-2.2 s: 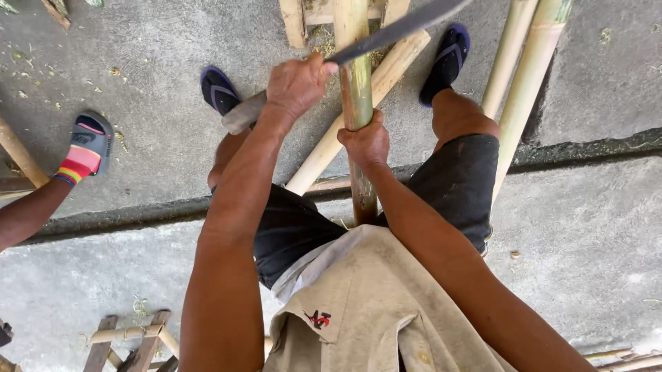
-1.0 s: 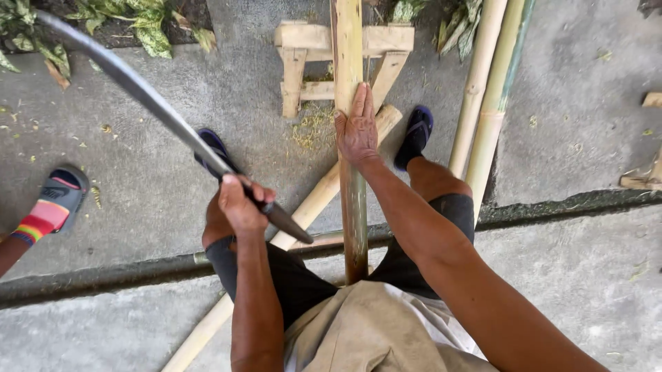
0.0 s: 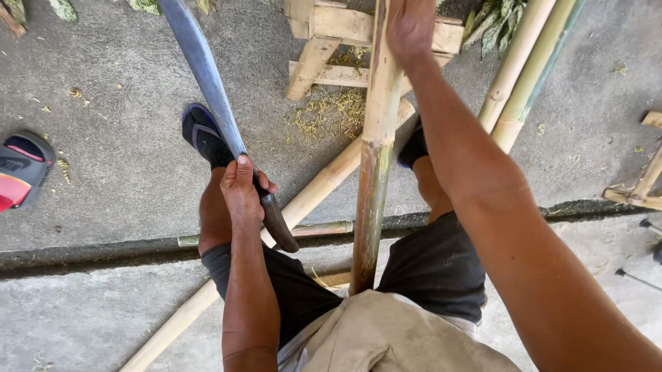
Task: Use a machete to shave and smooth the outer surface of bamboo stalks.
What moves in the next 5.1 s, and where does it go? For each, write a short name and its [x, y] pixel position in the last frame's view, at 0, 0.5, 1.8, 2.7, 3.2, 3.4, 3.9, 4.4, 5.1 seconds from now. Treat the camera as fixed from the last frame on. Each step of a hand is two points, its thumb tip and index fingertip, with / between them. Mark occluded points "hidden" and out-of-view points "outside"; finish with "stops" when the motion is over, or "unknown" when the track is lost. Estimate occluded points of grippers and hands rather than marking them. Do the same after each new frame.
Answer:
machete with wooden handle: [224, 119] [206, 154] [312, 247] [316, 240] [317, 243] [318, 241] [323, 237] [322, 234] [321, 231]
partly shaved green bamboo pole: [378, 143] [378, 143] [375, 179] [368, 170] [368, 168] [369, 170] [367, 168] [368, 162] [374, 158]
left hand: [240, 155]/[253, 169] [246, 189]/[245, 193] [340, 271]/[328, 260] [337, 270]/[329, 261] [338, 272]/[329, 262] [340, 272]/[331, 262] [343, 268]/[335, 260] [342, 259]/[334, 254] [342, 247]/[338, 248]
right hand: outside [352, 190]/[383, 163] [354, 288]/[368, 262] [358, 280]/[361, 258] [359, 263]/[363, 242] [357, 257]/[364, 236] [350, 252]/[367, 232] [353, 240]/[365, 221] [355, 217]/[366, 198]

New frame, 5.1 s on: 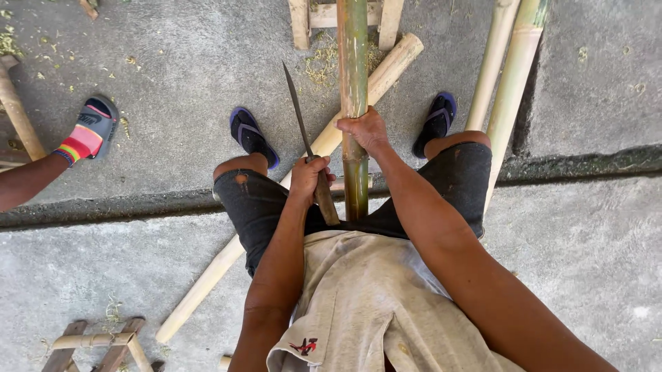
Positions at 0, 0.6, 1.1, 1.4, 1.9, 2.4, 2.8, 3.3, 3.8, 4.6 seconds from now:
machete with wooden handle: [306, 143] [299, 150] [291, 163] [291, 173] [249, 162] [309, 60] [311, 37] outside outside [317, 47]
left hand: [326, 157]/[325, 161] [318, 164]/[320, 167] [308, 173]/[309, 177] [308, 188]/[310, 188] [287, 205]/[280, 190] [278, 117]/[270, 137] [285, 61]/[274, 78] outside outside [303, 52]/[275, 69]
right hand: [335, 124]/[351, 113] outside outside outside outside [369, 92]/[375, 59] [384, 11]/outside outside outside [376, 45]/[399, 22]

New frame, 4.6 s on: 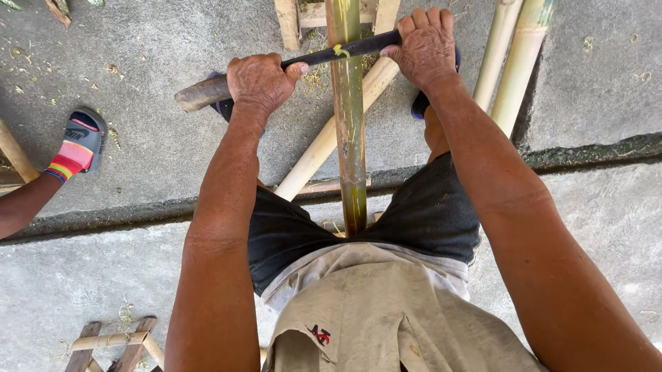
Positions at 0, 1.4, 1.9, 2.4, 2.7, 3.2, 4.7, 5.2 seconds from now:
machete with wooden handle: [321, 57] [327, 76] outside [320, 14] [326, 54] [330, 106] [325, 19] [329, 76]
left hand: [307, 65]/[278, 81] [305, 90]/[280, 109] outside [311, 22]/[282, 35] [315, 65]/[286, 78] [317, 118]/[290, 127] [319, 24]/[290, 37] [324, 86]/[298, 97]
right hand: [382, 53]/[407, 28] [384, 67]/[407, 52] unknown

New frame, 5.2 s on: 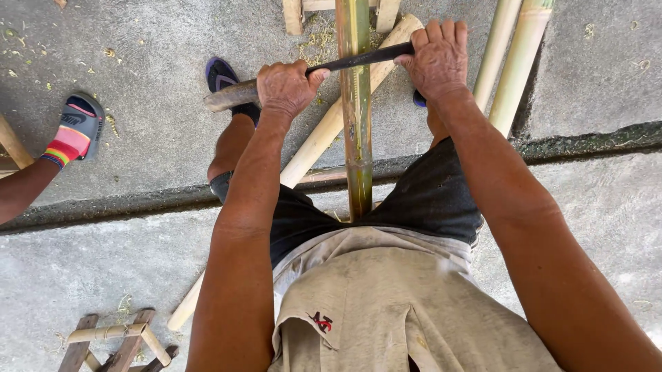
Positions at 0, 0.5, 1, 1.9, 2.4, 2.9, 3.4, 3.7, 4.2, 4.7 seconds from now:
machete with wooden handle: [333, 65] [335, 54] [325, 1] [330, 45] [332, 49] [335, 108] [337, 64] [342, 117] [337, 80] [342, 119]
left hand: [329, 74]/[302, 87] [325, 61]/[300, 78] [319, 12]/[291, 30] [317, 58]/[290, 73] [319, 60]/[294, 78] [325, 114]/[299, 125] [325, 77]/[300, 89] [328, 124]/[304, 135] [328, 94]/[303, 107] [330, 124]/[306, 135]
right hand: [396, 62]/[421, 45] [394, 48]/[416, 29] unknown

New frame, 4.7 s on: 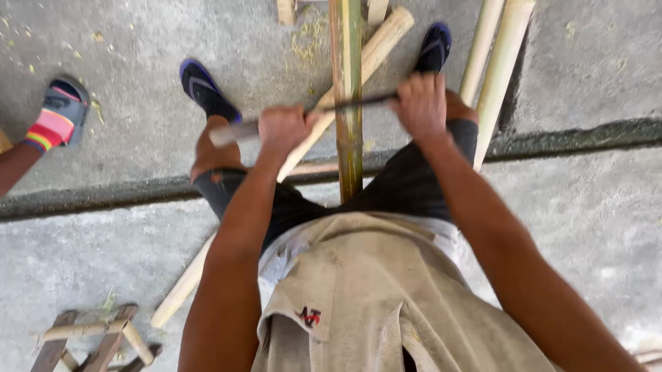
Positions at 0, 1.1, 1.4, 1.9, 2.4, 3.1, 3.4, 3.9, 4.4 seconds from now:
machete with wooden handle: [336, 106] [335, 130] [331, 106] [332, 124] [341, 123] [342, 117] [338, 134] [337, 141] [337, 139]
left hand: [324, 112]/[298, 123] [325, 131]/[301, 139] [326, 112]/[301, 125] [323, 125]/[298, 132] [327, 127]/[304, 131] [331, 125]/[310, 128] [331, 146]/[310, 146] [333, 155]/[310, 156] [333, 148]/[309, 148]
right hand: [385, 107]/[403, 91] [384, 126]/[402, 113] [382, 101]/[402, 85] [380, 121]/[399, 108] [389, 116]/[406, 102] [390, 116]/[406, 95] [391, 126]/[405, 93] [395, 129]/[406, 95] [397, 128]/[410, 96]

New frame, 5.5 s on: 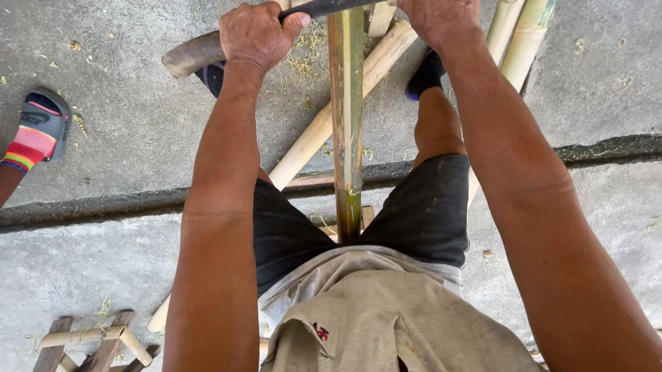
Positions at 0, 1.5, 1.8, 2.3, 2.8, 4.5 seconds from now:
machete with wooden handle: [316, 8] [335, 38] [336, 9] outside [331, 14] outside
left hand: [311, 20]/[277, 24] [294, 56]/[262, 58] [286, 29]/[260, 26] [286, 20]/[259, 16] [283, 26]/[260, 26] outside
right hand: [390, 9]/[412, 9] [401, 35]/outside [406, 2]/outside outside outside unknown

